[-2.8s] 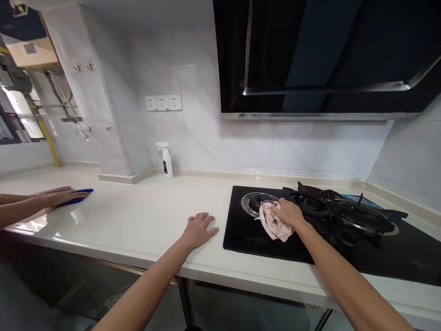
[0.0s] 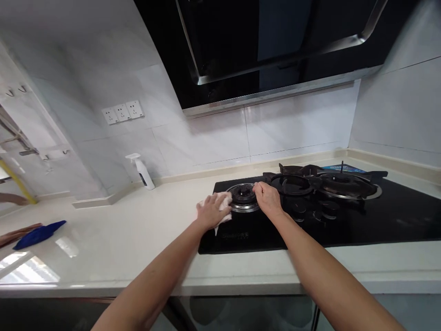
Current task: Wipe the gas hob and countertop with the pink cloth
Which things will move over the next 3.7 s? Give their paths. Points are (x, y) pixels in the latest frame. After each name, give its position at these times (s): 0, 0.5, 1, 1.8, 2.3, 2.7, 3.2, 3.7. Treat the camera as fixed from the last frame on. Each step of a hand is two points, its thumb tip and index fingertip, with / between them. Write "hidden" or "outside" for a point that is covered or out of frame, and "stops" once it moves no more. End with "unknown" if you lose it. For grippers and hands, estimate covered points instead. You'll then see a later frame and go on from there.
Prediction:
pink cloth: (216, 209) (209, 241) (174, 255) (178, 278) (191, 228) (203, 201) (196, 193) (125, 228)
left hand: (231, 208)/(226, 196) (229, 244)/(232, 232) (185, 253)/(192, 243) (194, 276)/(197, 256) (203, 228)/(206, 218) (212, 200)/(214, 194) (205, 193)/(205, 190) (146, 221)/(146, 217)
right hand: (257, 184)/(254, 193) (252, 189)/(251, 198) (248, 194)/(249, 204) (237, 209)/(247, 218) (215, 252)/(216, 253) (214, 267)/(209, 260) (220, 257)/(216, 248) (217, 256)/(213, 252)

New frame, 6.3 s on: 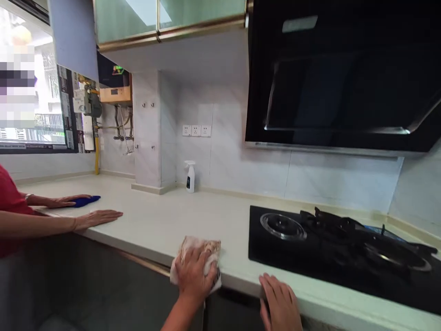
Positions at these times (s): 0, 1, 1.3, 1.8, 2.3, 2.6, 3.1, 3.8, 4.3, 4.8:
pink cloth: (197, 261) (265, 281) (268, 277) (244, 275) (362, 315) (395, 322) (311, 226) (265, 239) (264, 255) (306, 257)
left hand: (210, 262)/(211, 251) (293, 299)/(288, 277) (274, 311)/(276, 276) (212, 259)/(213, 254) (213, 262)/(216, 254) (214, 261)/(216, 254) (211, 265)/(214, 256) (208, 266)/(212, 257) (207, 267)/(210, 257) (227, 248)/(228, 240)
right hand: (268, 301)/(256, 280) (295, 296)/(287, 283) (261, 291)/(260, 268) (228, 289)/(234, 261) (361, 324)/(356, 295) (392, 305)/(382, 295) (314, 220)/(317, 207) (265, 239)/(263, 233) (263, 258)/(263, 247) (306, 245)/(304, 245)

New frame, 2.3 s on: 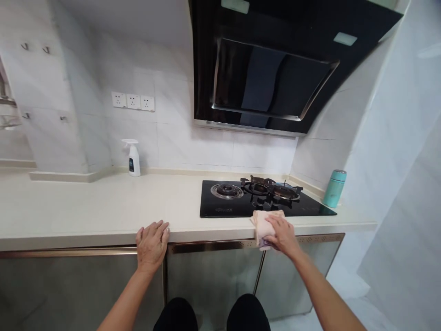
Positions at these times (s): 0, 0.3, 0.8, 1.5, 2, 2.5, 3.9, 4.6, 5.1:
pink cloth: (267, 229) (280, 226) (245, 187) (213, 204) (212, 214) (240, 208) (224, 183) (224, 193) (232, 196)
left hand: (167, 231)/(170, 225) (167, 230)/(169, 225) (165, 234)/(167, 227) (162, 236)/(166, 228) (161, 236)/(164, 229) (180, 217)/(180, 211) (217, 232)/(218, 214) unknown
right hand: (266, 234)/(265, 220) (279, 218)/(277, 215) (247, 183)/(249, 173) (213, 203)/(212, 200) (211, 216)/(211, 209) (240, 200)/(240, 201) (223, 179)/(226, 178) (225, 198)/(223, 194) (232, 198)/(236, 195)

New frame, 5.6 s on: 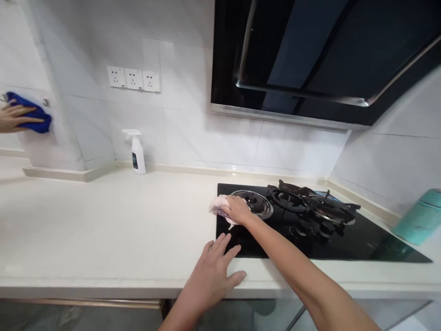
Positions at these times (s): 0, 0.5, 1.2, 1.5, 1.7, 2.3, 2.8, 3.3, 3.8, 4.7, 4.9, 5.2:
pink cloth: (223, 208) (241, 238) (269, 202) (270, 211) (265, 230) (373, 260) (342, 249) (237, 255) (261, 277) (91, 286) (117, 291) (232, 286)
left hand: (241, 276)/(240, 248) (228, 248)/(228, 230) (234, 260)/(228, 238) (234, 258)/(229, 239) (233, 256)/(228, 238) (233, 255)/(228, 237) (236, 256)/(229, 237) (228, 244)/(224, 226) (280, 301)/(279, 255) (101, 299)/(102, 263) (131, 299)/(124, 267) (246, 316)/(244, 273)
right hand: (221, 207)/(223, 199) (232, 249)/(233, 234) (274, 204)/(275, 196) (266, 216)/(271, 209) (264, 237)/(266, 228) (386, 270)/(391, 265) (346, 251)/(354, 249) (233, 269)/(241, 253) (295, 270)/(287, 260) (304, 283)/(295, 269) stops

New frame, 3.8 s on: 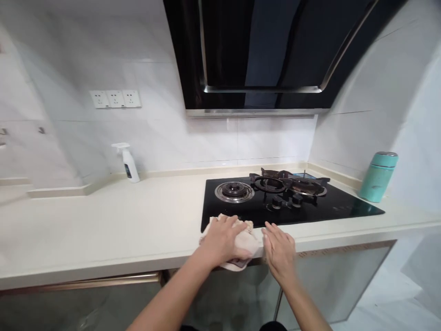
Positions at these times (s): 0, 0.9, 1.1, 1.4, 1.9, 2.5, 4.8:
pink cloth: (238, 244) (98, 269) (120, 270) (215, 256) (181, 266) (188, 259) (285, 240)
left hand: (253, 259)/(251, 225) (108, 278)/(105, 252) (132, 276)/(124, 252) (228, 277)/(224, 244) (183, 287)/(182, 261) (202, 269)/(194, 245) unknown
right hand: (266, 235)/(261, 230) (273, 243)/(267, 235) (272, 243)/(267, 236) (274, 243)/(268, 236) (273, 246)/(267, 235) (270, 242)/(263, 234) (276, 254)/(282, 235)

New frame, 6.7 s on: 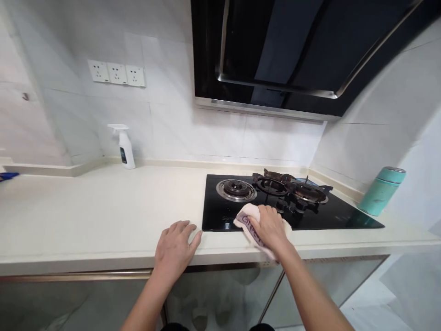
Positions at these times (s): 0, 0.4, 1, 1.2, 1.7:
pink cloth: (258, 229) (216, 215) (269, 244) (320, 243) (218, 247)
right hand: (252, 216)/(257, 214) (207, 207)/(215, 202) (268, 234)/(271, 234) (312, 232)/(317, 234) (208, 246)/(217, 237)

